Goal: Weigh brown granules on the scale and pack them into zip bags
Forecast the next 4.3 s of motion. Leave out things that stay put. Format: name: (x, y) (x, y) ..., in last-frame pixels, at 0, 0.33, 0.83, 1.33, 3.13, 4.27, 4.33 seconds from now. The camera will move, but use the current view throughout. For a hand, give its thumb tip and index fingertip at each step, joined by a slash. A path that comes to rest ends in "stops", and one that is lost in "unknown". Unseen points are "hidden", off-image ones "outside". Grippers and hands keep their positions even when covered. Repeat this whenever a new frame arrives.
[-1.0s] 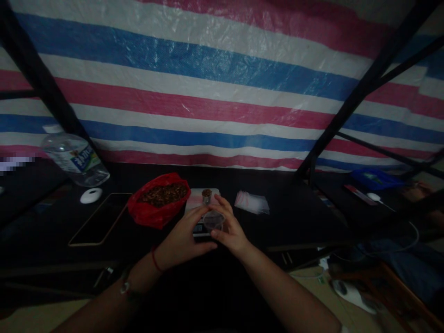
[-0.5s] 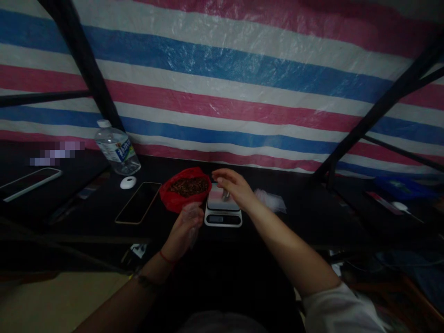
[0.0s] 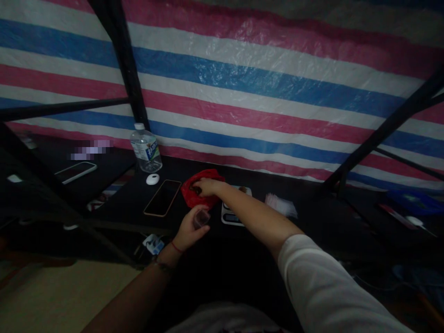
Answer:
pinch of brown granules: hidden hidden (204, 185) (228, 201) hidden (235, 199) (235, 199)
left hand: (209, 226)/(207, 208) (212, 222)/(210, 209) (208, 216)/(205, 206) (209, 216)/(205, 207) (211, 217)/(208, 208) stops
right hand: (201, 195)/(194, 190) (200, 192)/(194, 191) (205, 187)/(202, 187) (228, 202)/(227, 198) (210, 189)/(208, 190) (243, 198)/(241, 189) (243, 196)/(242, 188)

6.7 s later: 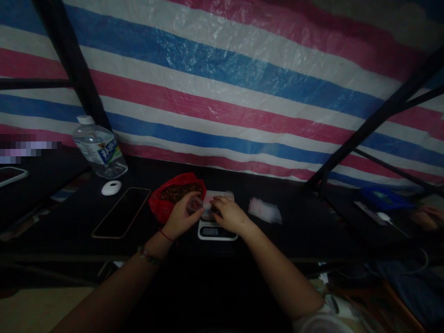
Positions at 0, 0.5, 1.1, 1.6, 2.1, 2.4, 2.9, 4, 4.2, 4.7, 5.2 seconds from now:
small clear zip bag: (195, 205) (196, 207) (199, 209) (194, 211) (197, 213) (215, 218) (218, 229) (220, 228) (219, 233) stops
left hand: (203, 208)/(201, 195) (204, 210)/(204, 198) (205, 214)/(206, 200) (201, 213)/(204, 202) (205, 220)/(205, 197) (211, 219)/(213, 212) (214, 221)/(215, 223) (214, 225)/(213, 228) (214, 231)/(212, 235) (215, 236)/(213, 239) (211, 230)/(211, 233)
right hand: (214, 214)/(209, 204) (216, 209)/(213, 210) (214, 207)/(211, 205) (194, 209)/(191, 208) (202, 217)/(198, 217) (222, 219)/(213, 214) (226, 220)/(222, 221) (226, 223)/(226, 224) (225, 226)/(224, 229) (222, 236)/(219, 238) (225, 229)/(226, 231)

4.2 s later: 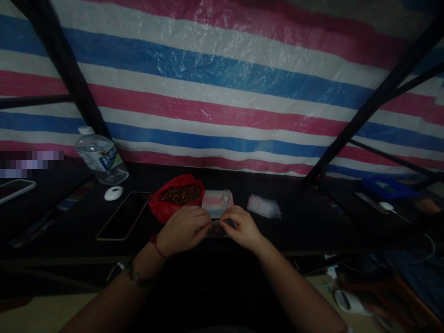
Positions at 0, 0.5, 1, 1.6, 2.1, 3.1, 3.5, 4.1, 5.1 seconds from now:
small clear zip bag: (216, 228) (215, 232) (217, 230) (237, 207) (246, 193) stops
small clear measuring cup: (226, 197) (226, 197) (226, 197) (226, 197) (226, 197) (221, 188) (219, 192) (206, 191) (176, 195)
left hand: (210, 226)/(209, 230) (211, 231)/(209, 234) (207, 226)/(208, 229) (198, 213)/(197, 214) (184, 201)/(186, 195) (191, 196)/(186, 190) (190, 195)/(187, 192) (188, 195)/(189, 192) (171, 202)/(171, 193)
right hand: (221, 222)/(220, 225) (219, 231)/(216, 233) (222, 225)/(223, 227) (249, 199)/(249, 201) (255, 184)/(255, 183) (219, 193)/(218, 183) (218, 199)/(215, 186) (204, 196)/(201, 187) (179, 202)/(172, 202)

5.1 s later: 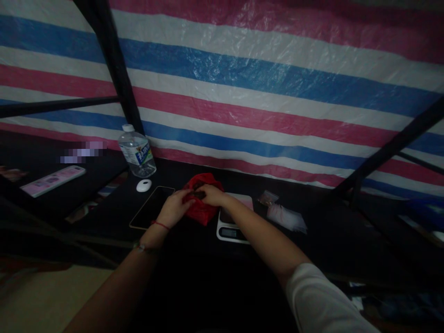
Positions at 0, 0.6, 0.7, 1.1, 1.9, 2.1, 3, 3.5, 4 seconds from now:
small clear zip bag: hidden hidden hidden hidden hidden (281, 215) (244, 219) (245, 236) (244, 240)
small clear measuring cup: (199, 193) (205, 190) (205, 190) (213, 190) (251, 204) stops
left hand: (194, 200)/(194, 191) (196, 201)/(196, 192) (197, 202)/(197, 192) (201, 205)/(198, 192) (199, 204)/(193, 192) (202, 205)/(200, 195) (239, 220)/(239, 219) (239, 236)/(242, 240) (243, 247)/(247, 252)
right hand: (200, 200)/(194, 200) (203, 198)/(201, 190) (202, 198)/(200, 189) (210, 196)/(209, 187) (282, 219)/(281, 205) (288, 224)/(284, 217) (249, 219)/(242, 220) (252, 243)/(236, 229) (247, 247)/(234, 238)

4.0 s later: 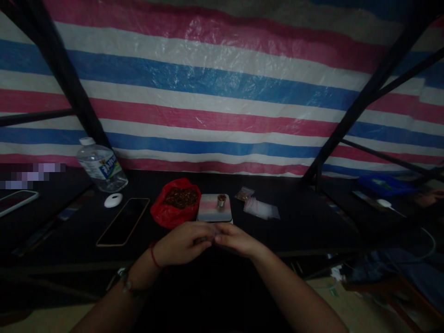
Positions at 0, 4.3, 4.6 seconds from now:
small clear zip bag: (214, 235) (238, 209) (238, 209)
right hand: (216, 241)/(206, 235) (234, 213)/(235, 203) (234, 214)/(234, 203)

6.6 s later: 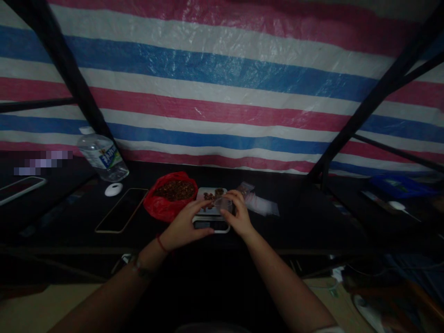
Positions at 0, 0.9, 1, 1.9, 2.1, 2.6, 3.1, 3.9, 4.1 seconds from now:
small clear zip bag: (224, 206) (188, 210) (188, 208) (195, 209) (196, 210) (194, 209) (186, 203) stops
small clear measuring cup: (219, 193) (221, 196) (222, 194) (203, 203) (199, 201) (217, 198) (225, 197) (236, 195) (236, 195)
left hand: (212, 230)/(212, 203) (193, 216)/(193, 202) (194, 213)/(194, 201) (203, 213)/(200, 199) (205, 215)/(200, 199) (202, 213)/(198, 198) (194, 205)/(189, 194) stops
right hand: (221, 210)/(223, 198) (218, 198)/(221, 191) (219, 195)/(221, 189) (204, 210)/(198, 201) (201, 207)/(192, 194) (221, 205)/(215, 193) unknown

